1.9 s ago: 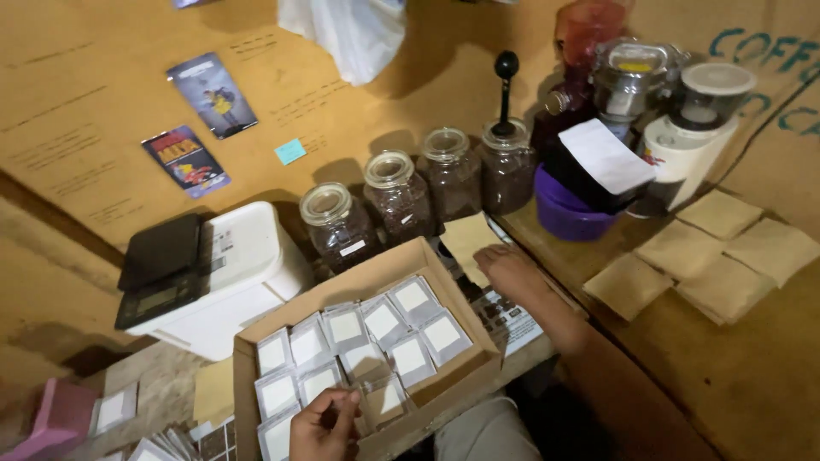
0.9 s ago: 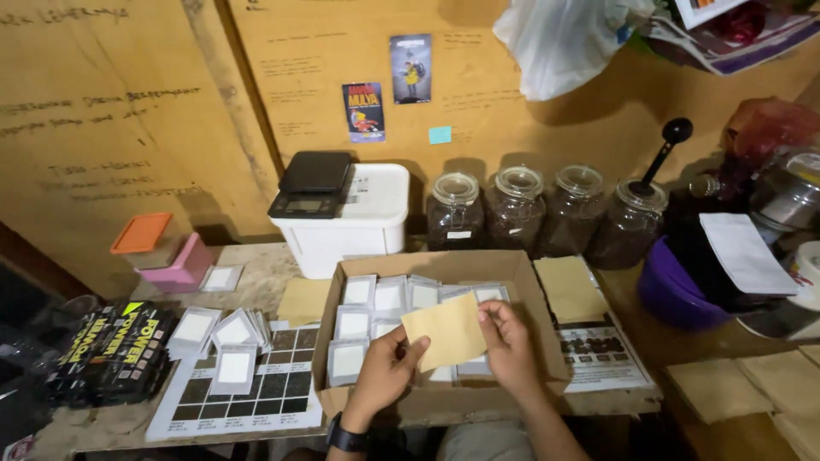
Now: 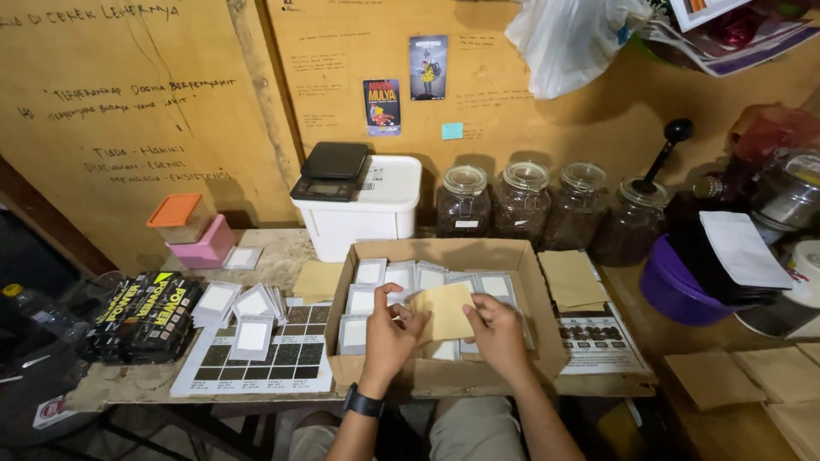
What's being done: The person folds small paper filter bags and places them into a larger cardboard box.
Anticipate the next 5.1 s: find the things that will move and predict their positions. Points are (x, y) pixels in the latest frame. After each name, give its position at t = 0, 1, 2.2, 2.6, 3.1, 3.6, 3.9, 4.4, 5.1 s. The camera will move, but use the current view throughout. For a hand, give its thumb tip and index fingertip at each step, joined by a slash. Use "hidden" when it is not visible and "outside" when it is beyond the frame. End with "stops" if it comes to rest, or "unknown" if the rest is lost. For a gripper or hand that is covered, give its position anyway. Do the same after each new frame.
brown paper envelope: (442, 312) (433, 321) (415, 304) (430, 298) (435, 285) (429, 293) (435, 296) stops
left hand: (425, 313)/(405, 296) (449, 329)/(439, 340) (436, 322)/(439, 326) (444, 306)/(453, 311) (421, 281)/(420, 266) (423, 270)/(415, 240) (427, 273)/(419, 243) (433, 275)/(423, 241) (431, 283)/(413, 248)
right hand: (465, 311)/(465, 299) (450, 333)/(442, 316) (447, 325)/(452, 329) (455, 323)/(451, 307) (468, 317)/(461, 317) (449, 337)/(456, 317) (444, 336)/(444, 318) (443, 339)/(443, 333) (444, 345)/(449, 337)

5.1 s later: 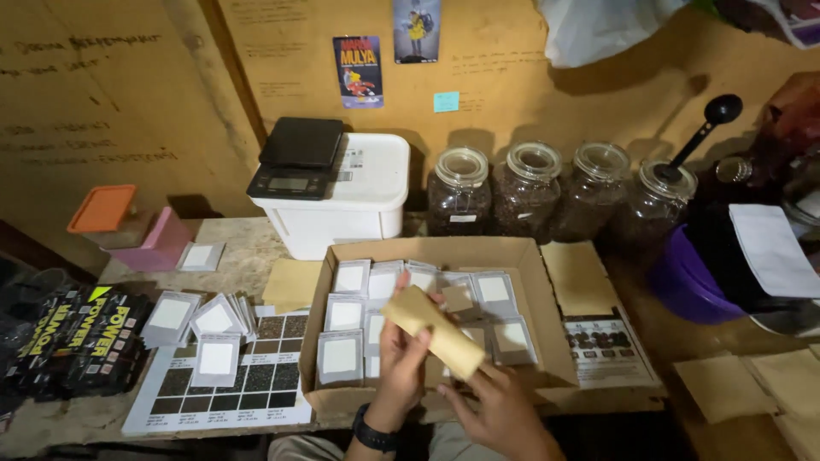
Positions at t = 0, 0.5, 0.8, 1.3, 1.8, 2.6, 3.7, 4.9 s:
brown paper envelope: (434, 332) (398, 316) (398, 316) (398, 315) (396, 316) (393, 317) (394, 316) (412, 318)
white paper filter bag: (510, 339) (510, 339) (512, 334) (508, 334) (476, 335) (461, 326) (420, 333) hidden
left hand: (429, 330)/(404, 274) (362, 299)/(375, 284) (361, 300)/(373, 282) (364, 300)/(373, 286) (363, 300)/(371, 286) (358, 298)/(378, 294) (356, 301)/(377, 287) (374, 300)/(407, 294)
right hand: (443, 390)/(449, 377) (483, 362)/(473, 344) (481, 371)/(467, 337) (485, 354)/(467, 340) (486, 329)/(470, 320) (455, 336)/(460, 325) (430, 329)/(425, 327) (444, 332)/(431, 319)

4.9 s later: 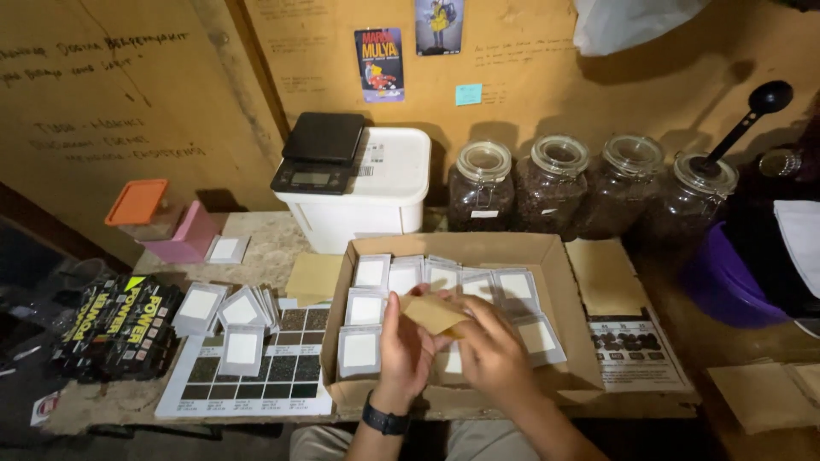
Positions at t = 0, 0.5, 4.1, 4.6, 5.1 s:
brown paper envelope: (433, 312) (481, 328) outside stops
brown paper envelope: (606, 277) (606, 277) (606, 277) (612, 275) (660, 298)
left hand: (395, 294)/(429, 288) (492, 355)/(486, 318) unknown
right hand: (465, 327)/(452, 315) (502, 313)/(518, 297) (635, 323)/(615, 282) (642, 313)/(634, 291) (707, 316)/(691, 332)

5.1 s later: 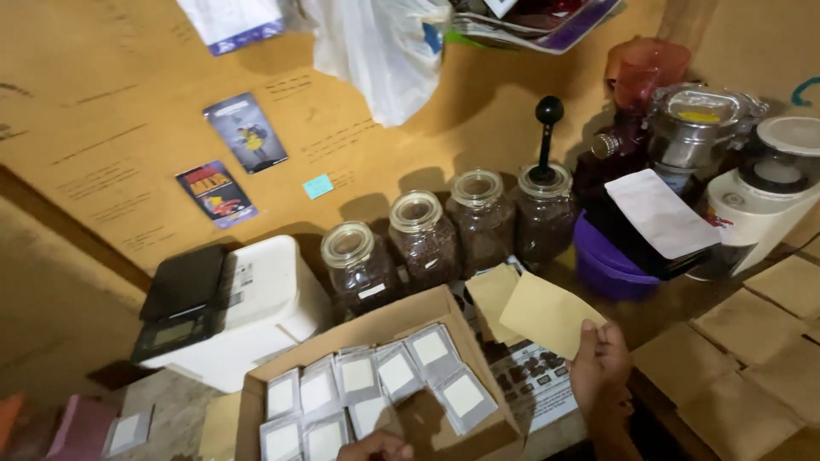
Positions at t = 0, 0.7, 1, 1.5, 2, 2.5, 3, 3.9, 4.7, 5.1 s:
brown paper envelope: (551, 315) (398, 460) outside outside outside outside (323, 442) (318, 451) (330, 449) (338, 451)
right hand: (588, 322)/(583, 342) outside/(437, 421) outside/(419, 439) outside outside outside/(381, 458) outside/(385, 437) outside/(353, 452) outside/(378, 452) outside/(384, 446)

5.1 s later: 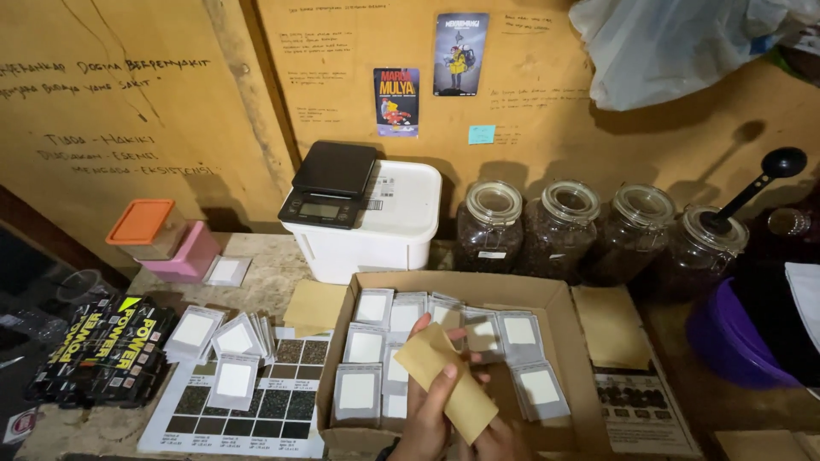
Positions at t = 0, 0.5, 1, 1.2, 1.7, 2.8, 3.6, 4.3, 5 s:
brown paper envelope: (447, 382) (451, 379) (446, 379) (455, 377) (424, 355) (426, 352) (427, 352) stops
white paper filter bag: (539, 389) (539, 389) (539, 389) (539, 389) hidden (523, 382) (509, 385) (466, 375) (462, 383)
left hand: (453, 363)/(429, 316) (438, 376)/(426, 315) (432, 367)/(420, 315) (446, 378)/(429, 315) (400, 343)/(397, 319) (399, 340)/(396, 316) (401, 343)/(397, 320) (405, 348)/(393, 317) (405, 345)/(418, 334)
right hand: (467, 419)/(468, 396) (452, 428)/(462, 412) (443, 439)/(454, 403) (449, 444)/(461, 414) (506, 407)/(501, 387) (519, 390)/(525, 347) (500, 388)/(499, 375) (460, 389)/(456, 377) (466, 397)/(471, 380)

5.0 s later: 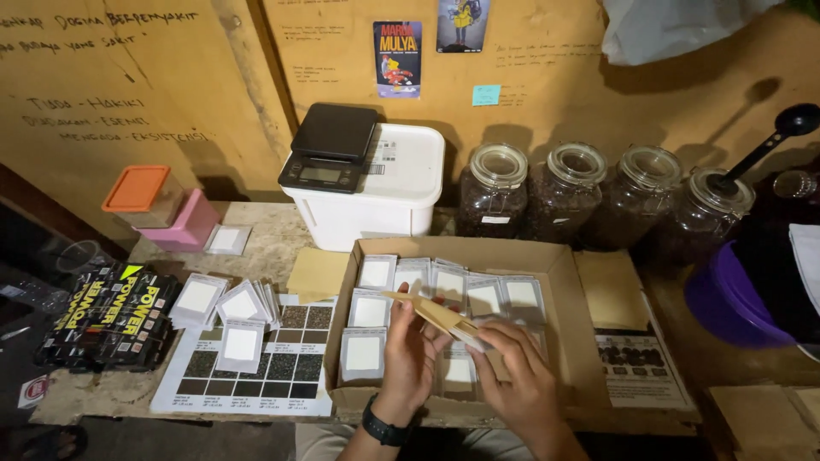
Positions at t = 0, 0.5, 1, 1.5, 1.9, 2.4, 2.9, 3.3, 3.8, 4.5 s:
brown paper envelope: (436, 314) (441, 314) (453, 321) (494, 314) (503, 343) (491, 349) (519, 379) (720, 415) (782, 415) (809, 420)
left hand: (412, 302)/(424, 292) (421, 304)/(432, 289) (435, 310)/(445, 288) (471, 334)/(473, 313) (499, 366)/(495, 333) (488, 372)/(487, 357) (473, 356)/(468, 369) (472, 343)/(471, 356) (467, 340)/(463, 353) (471, 344)/(473, 351)
right hand: (473, 349)/(477, 332) (480, 349)/(477, 333) (457, 361)/(462, 334) (511, 340)/(533, 321) (513, 337)/(538, 313) (508, 359)/(518, 383) (535, 400)/(543, 413) (715, 441)/(720, 429) (786, 428)/(801, 428) (698, 359)/(712, 345)

